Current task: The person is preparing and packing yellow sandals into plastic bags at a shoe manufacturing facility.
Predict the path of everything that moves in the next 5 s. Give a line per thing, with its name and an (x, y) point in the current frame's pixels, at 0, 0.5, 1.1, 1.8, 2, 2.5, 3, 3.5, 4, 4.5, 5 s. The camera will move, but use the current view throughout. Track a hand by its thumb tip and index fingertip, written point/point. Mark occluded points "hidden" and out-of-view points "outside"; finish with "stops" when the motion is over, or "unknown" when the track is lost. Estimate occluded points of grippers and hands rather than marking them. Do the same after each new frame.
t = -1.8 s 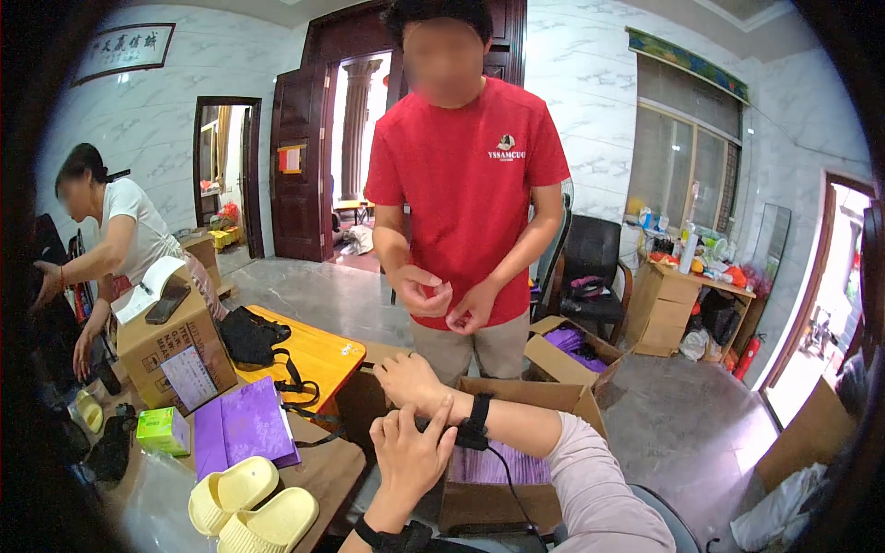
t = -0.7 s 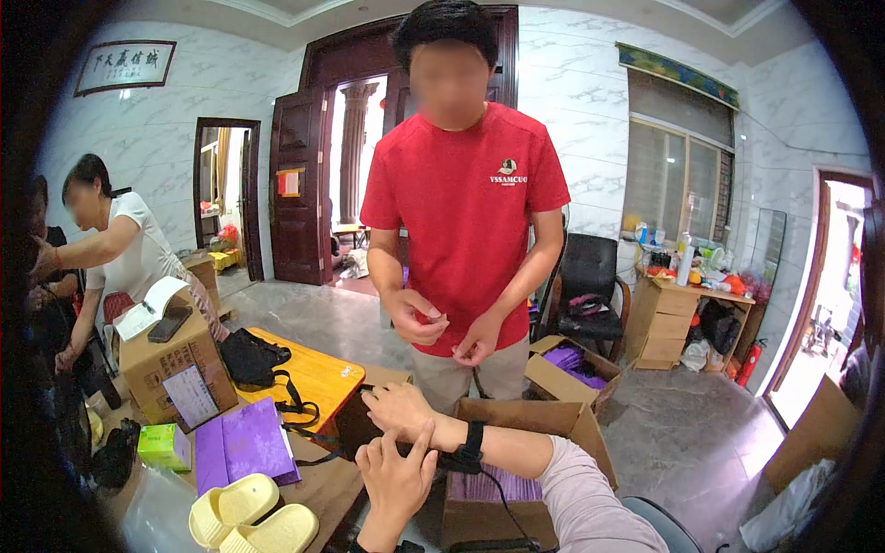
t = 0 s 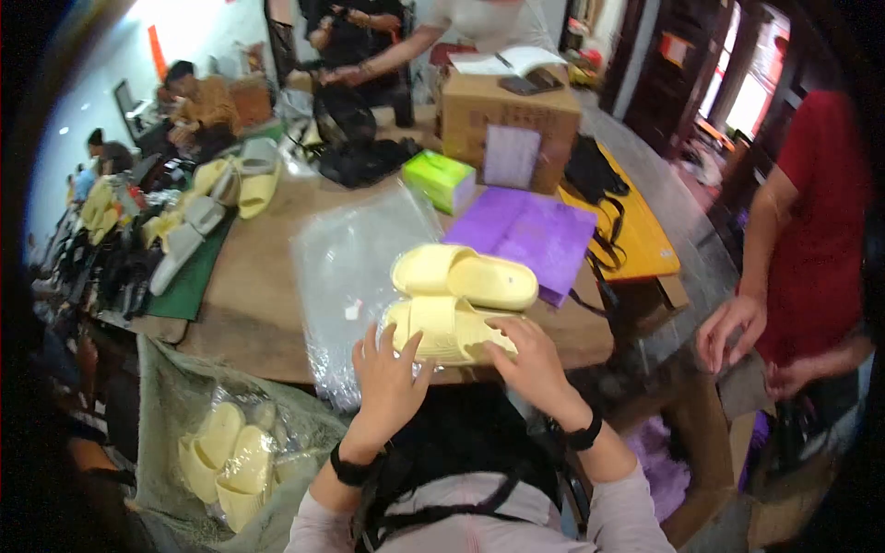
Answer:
left hand: (432, 360)/(420, 333) (385, 379)/(373, 348) (548, 432)/(546, 403) (554, 442)/(566, 430) (541, 455)/(547, 447) (530, 430)/(518, 384) (555, 431)/(549, 396) (464, 356)/(470, 342) (402, 256)/(403, 238) (330, 226)/(294, 190) (220, 207)/(184, 187)
right hand: (492, 345)/(496, 323) (447, 311)/(444, 287) (459, 330)/(455, 301) (522, 293)/(527, 277) (506, 300)/(512, 287) (460, 326)/(461, 294) (477, 325)/(473, 315) (481, 353)/(479, 336) (391, 409)/(377, 395) (405, 390)/(394, 367) (417, 381)/(413, 348)

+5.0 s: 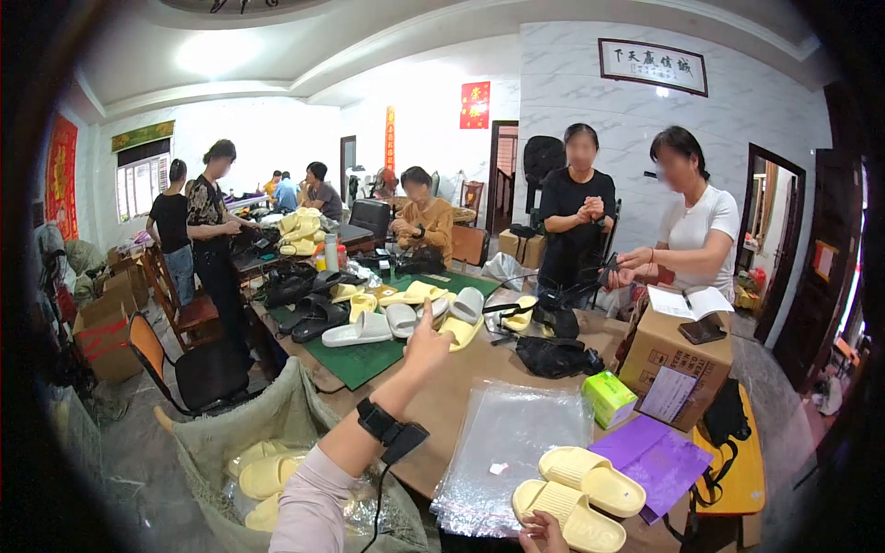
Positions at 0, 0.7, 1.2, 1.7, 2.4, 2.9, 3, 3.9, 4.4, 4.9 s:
left hand: (449, 336)/(423, 299) (455, 315)/(432, 281) (476, 437)/(476, 385) (506, 440)/(519, 433) (514, 446)/(527, 444) outside outside outside outside outside
right hand: (523, 536)/(535, 513) (540, 532)/(553, 512) (549, 542)/(561, 521) (521, 537)/(528, 517) (486, 545)/(470, 531) (621, 502)/(608, 492) (627, 491)/(615, 480) (557, 527)/(558, 505) (545, 526)/(547, 504) (580, 525)/(590, 510)

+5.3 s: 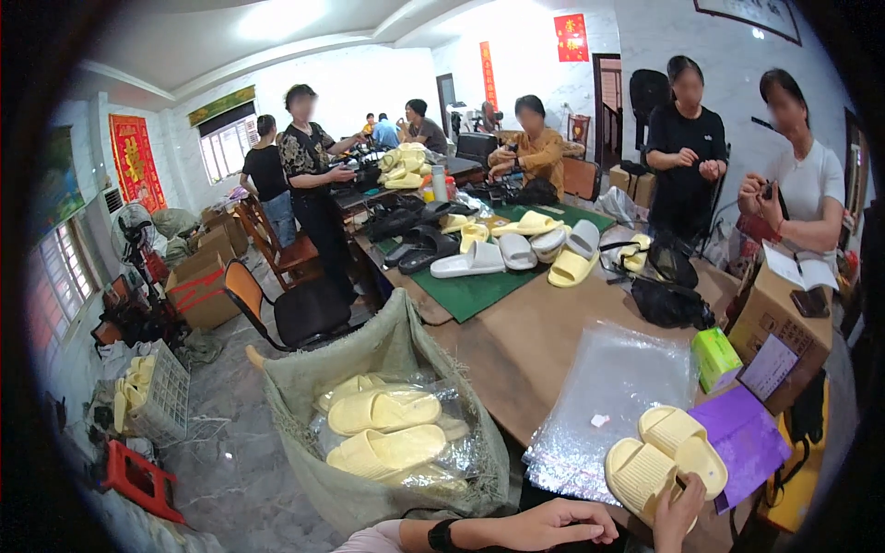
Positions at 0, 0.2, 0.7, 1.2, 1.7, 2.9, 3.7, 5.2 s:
pair of yellow sandals: (665, 466) (665, 466) (665, 466) (665, 469) (654, 478) (628, 494) (617, 504) (625, 514)
left hand: (601, 539)/(612, 535) (593, 498)/(605, 503) (571, 449)/(584, 438) (586, 493)/(596, 464) (578, 495)/(590, 469) (574, 480)/(595, 453) (573, 473)/(580, 459) (571, 481)/(577, 466)
right hand: (669, 494)/(689, 476) (674, 484)/(689, 473) (673, 488)/(693, 468) (663, 483)/(679, 460) (666, 500)/(676, 478) (645, 519)/(655, 497) (627, 532)/(639, 514) (623, 529)/(633, 513)

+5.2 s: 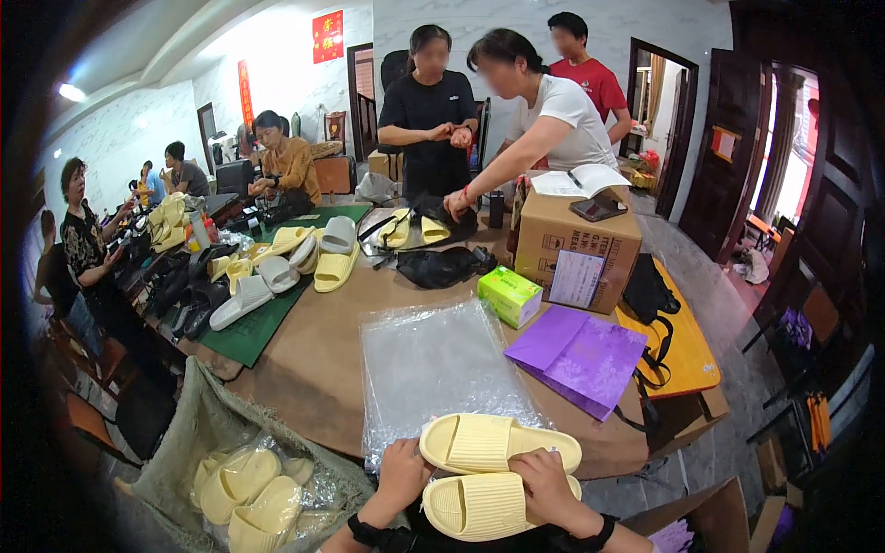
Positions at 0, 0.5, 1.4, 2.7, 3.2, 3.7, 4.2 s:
pair of yellow sandals: (498, 474) (482, 516) (523, 480) (518, 420) stops
left hand: (432, 466)/(428, 451) (432, 455)/(432, 442) (454, 466)/(459, 454) (476, 441)/(480, 419) (482, 435)/(490, 415) (472, 408)/(474, 397) (450, 419)/(455, 410)
right hand: (511, 485)/(508, 467) (505, 518)/(502, 502) (533, 489)/(531, 471) (539, 437)/(539, 412) (424, 527)/(426, 512) (413, 531)/(416, 517) (412, 523)/(420, 517)

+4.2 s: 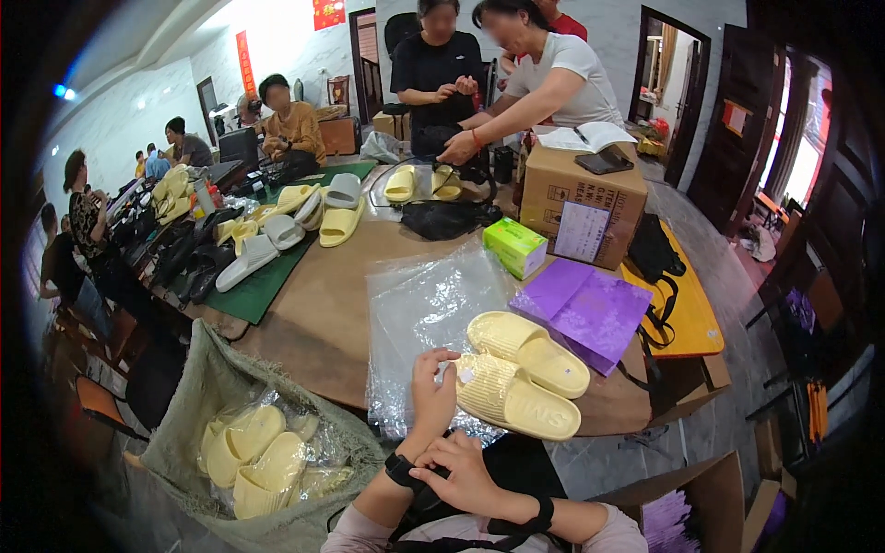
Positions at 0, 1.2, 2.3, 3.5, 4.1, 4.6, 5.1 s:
left hand: (452, 367)/(457, 358) (426, 337)/(434, 329) (438, 365)/(457, 366) (578, 507)/(577, 471) (578, 509)/(568, 484) (582, 525)/(572, 505) (553, 525)/(561, 501)
right hand: (413, 474)/(420, 468) (409, 496)/(427, 445) (465, 512)/(440, 463) (470, 434)/(467, 415) (501, 413)/(493, 407) (484, 412)/(479, 395) (431, 483)/(423, 470)

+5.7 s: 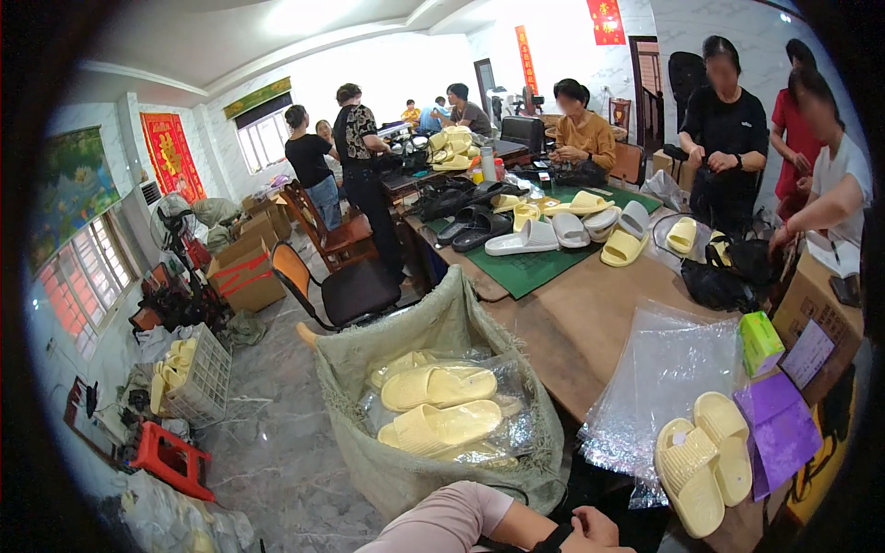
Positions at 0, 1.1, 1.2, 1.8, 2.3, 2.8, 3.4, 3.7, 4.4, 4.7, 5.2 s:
left hand: outside outside outside outside outside outside (618, 509)/(621, 500) outside outside outside outside
right hand: (574, 520)/(578, 510) (574, 520)/(580, 506) (574, 521)/(581, 507) (589, 514)/(596, 501) (571, 535)/(579, 507) (598, 517)/(605, 497) (659, 506)/(671, 486) (669, 485)/(678, 471) (774, 484)/(769, 472) (729, 480)/(730, 470) (728, 484)/(727, 475)

